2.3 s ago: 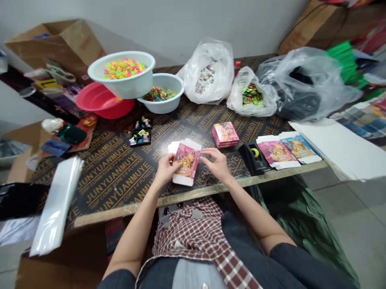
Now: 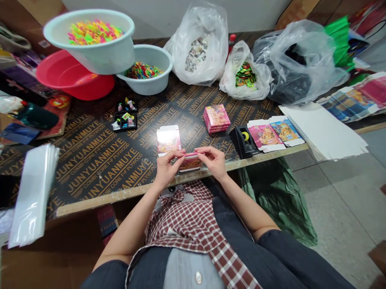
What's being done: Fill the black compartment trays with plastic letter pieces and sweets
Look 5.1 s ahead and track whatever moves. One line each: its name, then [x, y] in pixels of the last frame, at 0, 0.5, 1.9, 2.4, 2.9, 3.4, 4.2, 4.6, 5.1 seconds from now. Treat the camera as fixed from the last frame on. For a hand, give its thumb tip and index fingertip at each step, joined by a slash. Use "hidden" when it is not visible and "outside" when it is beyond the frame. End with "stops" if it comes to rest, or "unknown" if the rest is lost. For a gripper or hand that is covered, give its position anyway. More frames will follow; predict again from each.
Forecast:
pink printed carton: [190, 161] [196, 160] [206, 155] [205, 155] [208, 161] [150, 166] [132, 167] [153, 153] [166, 154]
filled black compartment tray: [125, 122] [125, 122] [125, 122] [125, 122] [125, 122] [125, 122] [147, 128] [184, 144] [185, 144]
left hand: [185, 157]/[184, 157] [188, 158]/[193, 156] [196, 157]/[208, 149] [198, 158]/[206, 154] [199, 159]/[206, 155] [149, 166]/[151, 155] [132, 178]/[146, 155] [152, 163]/[157, 138] [171, 164]/[163, 138]
right hand: [197, 153]/[197, 153] [204, 161]/[201, 154] [243, 156]/[238, 155] [208, 158]/[202, 158] [224, 147]/[218, 153] [136, 134]/[136, 116] [150, 137]/[145, 117] [186, 154]/[182, 131] [190, 155]/[182, 132]

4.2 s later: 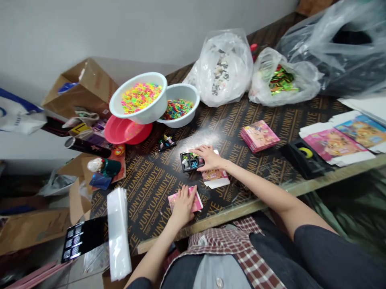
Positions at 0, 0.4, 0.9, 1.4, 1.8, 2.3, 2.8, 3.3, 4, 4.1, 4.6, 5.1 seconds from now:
pink printed carton: [186, 201] [205, 187] [219, 188] [226, 190] [227, 183] [241, 183] [251, 195] [252, 200] [255, 203] [256, 204] [255, 201] [261, 187]
filled black compartment tray: [192, 161] [235, 174] [237, 174] [242, 184] [234, 169] hidden hidden hidden hidden hidden hidden hidden
left hand: [189, 212]/[195, 187] [205, 197]/[205, 171] [226, 197]/[213, 173] [232, 199]/[227, 174] [232, 190]/[222, 166] [249, 192]/[235, 165] [238, 187]/[236, 184] [243, 193]/[241, 193] [251, 199]/[248, 199] [253, 202]/[250, 200] [244, 201]/[247, 200] [252, 191]/[264, 182]
right hand: [197, 170]/[188, 152] [241, 186]/[231, 162] [246, 186]/[232, 164] [244, 193]/[224, 174] [240, 173]/[236, 163] [253, 174]/[244, 172] [250, 180]/[249, 175] [258, 184]/[256, 183] [259, 193]/[256, 190] [261, 195]/[258, 192] [262, 197]/[258, 191] [326, 170]/[323, 161]

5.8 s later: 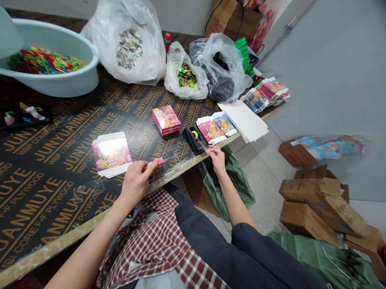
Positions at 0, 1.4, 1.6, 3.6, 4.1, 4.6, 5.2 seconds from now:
pink printed carton: [157, 165] [152, 164] [149, 167] [169, 115] stops
pink printed carton: [112, 153] [112, 153] [112, 153] [125, 180] [135, 188] [143, 169] [142, 177]
left hand: [145, 170]/[159, 160] [157, 185]/[159, 177] [142, 175]/[127, 161] [122, 189]/[123, 186] [136, 209]/[145, 177] [142, 181]/[138, 176] [129, 176]/[129, 167]
right hand: [207, 149]/[206, 152] [158, 171]/[157, 171] [151, 171]/[151, 159] [125, 189]/[126, 165] [132, 187]/[145, 176] [146, 168]/[146, 165] [150, 165]/[148, 161]

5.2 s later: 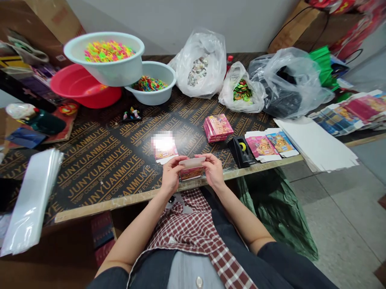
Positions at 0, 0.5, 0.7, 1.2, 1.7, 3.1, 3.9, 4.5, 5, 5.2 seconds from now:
pink printed carton: [220, 124] [220, 124] [220, 124] [220, 124] [220, 124] [220, 124] [236, 114] stops
pink printed carton: [192, 169] [192, 170] [191, 170] [204, 164] [204, 163] [204, 163] [171, 160] [162, 159] [160, 160] [152, 155]
filled black compartment tray: [132, 116] [132, 116] [132, 116] [132, 116] [132, 116] [132, 116] [132, 116] [128, 115] [139, 118] [169, 122]
stack of pink cartons: [218, 129] [218, 129] [218, 129] [218, 129] [218, 129] [218, 129] [230, 118] stops
left hand: [185, 165]/[186, 158] [187, 166]/[186, 164] [187, 172]/[185, 170] [196, 164]/[206, 159] [198, 162]/[207, 157] [201, 162]/[206, 161] [178, 167]/[174, 144] [174, 165]/[175, 149] [168, 164]/[174, 148] [163, 160]/[170, 140]
right hand: [200, 162]/[199, 158] [200, 162]/[199, 163] [199, 168]/[197, 167] [255, 157]/[255, 155] [254, 159]/[252, 161] [217, 147]/[215, 149] [221, 125]/[217, 112] [136, 126]/[129, 106] [144, 127]/[136, 108] [172, 132]/[169, 111]

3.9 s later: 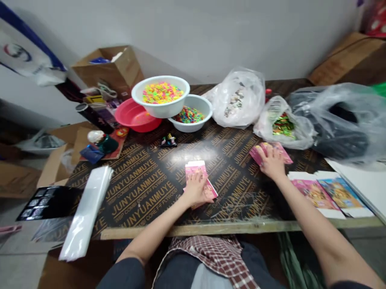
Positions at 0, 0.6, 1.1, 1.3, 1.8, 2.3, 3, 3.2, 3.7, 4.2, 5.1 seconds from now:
pink printed carton: [204, 193] [194, 189] [193, 190] [186, 185] [206, 186] [216, 192] [226, 195] [227, 195] [234, 194] [231, 203] [231, 209]
filled black compartment tray: [168, 141] [166, 140] [176, 145] [206, 153] [229, 182] [236, 188] [241, 189] [239, 187] hidden hidden hidden
left hand: [211, 202]/[207, 175] [206, 199]/[208, 181] [201, 196]/[207, 179] [196, 191]/[204, 171] [208, 194]/[212, 174] [220, 204]/[218, 175] [228, 204]/[229, 182] [231, 203]/[231, 181] [240, 206]/[241, 181] [223, 191]/[221, 191] [226, 199]/[224, 197]
right hand: [259, 161]/[256, 147] [171, 150]/[168, 132] [180, 154]/[175, 136] [208, 164]/[206, 143] [230, 195]/[228, 169] [238, 202]/[233, 175] [248, 189]/[246, 175] [242, 190]/[239, 183] [246, 188]/[241, 182] [232, 189]/[233, 186] [236, 197]/[236, 195]

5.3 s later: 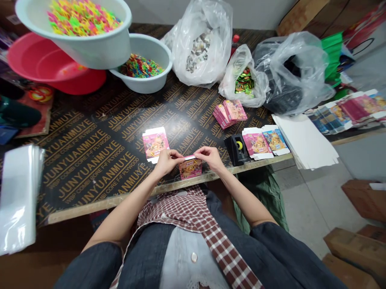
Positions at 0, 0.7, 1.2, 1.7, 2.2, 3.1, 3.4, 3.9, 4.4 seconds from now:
pink printed carton: [191, 167] [194, 152] [201, 154] [202, 155] [202, 157] [204, 160] [204, 149] [218, 125] [229, 105]
left hand: [185, 159]/[184, 160] [193, 153]/[200, 144] [195, 156]/[207, 151] [195, 155]/[202, 153] [196, 156]/[203, 151] [201, 161]/[205, 161] [196, 170]/[202, 166] [192, 147]/[192, 139] [228, 103]/[226, 108]
right hand: [193, 155]/[196, 155] [236, 153]/[237, 147] [245, 156]/[246, 159] [246, 162]/[245, 166] [212, 155]/[210, 155] [210, 158]/[214, 149] [210, 149]/[219, 135] unknown

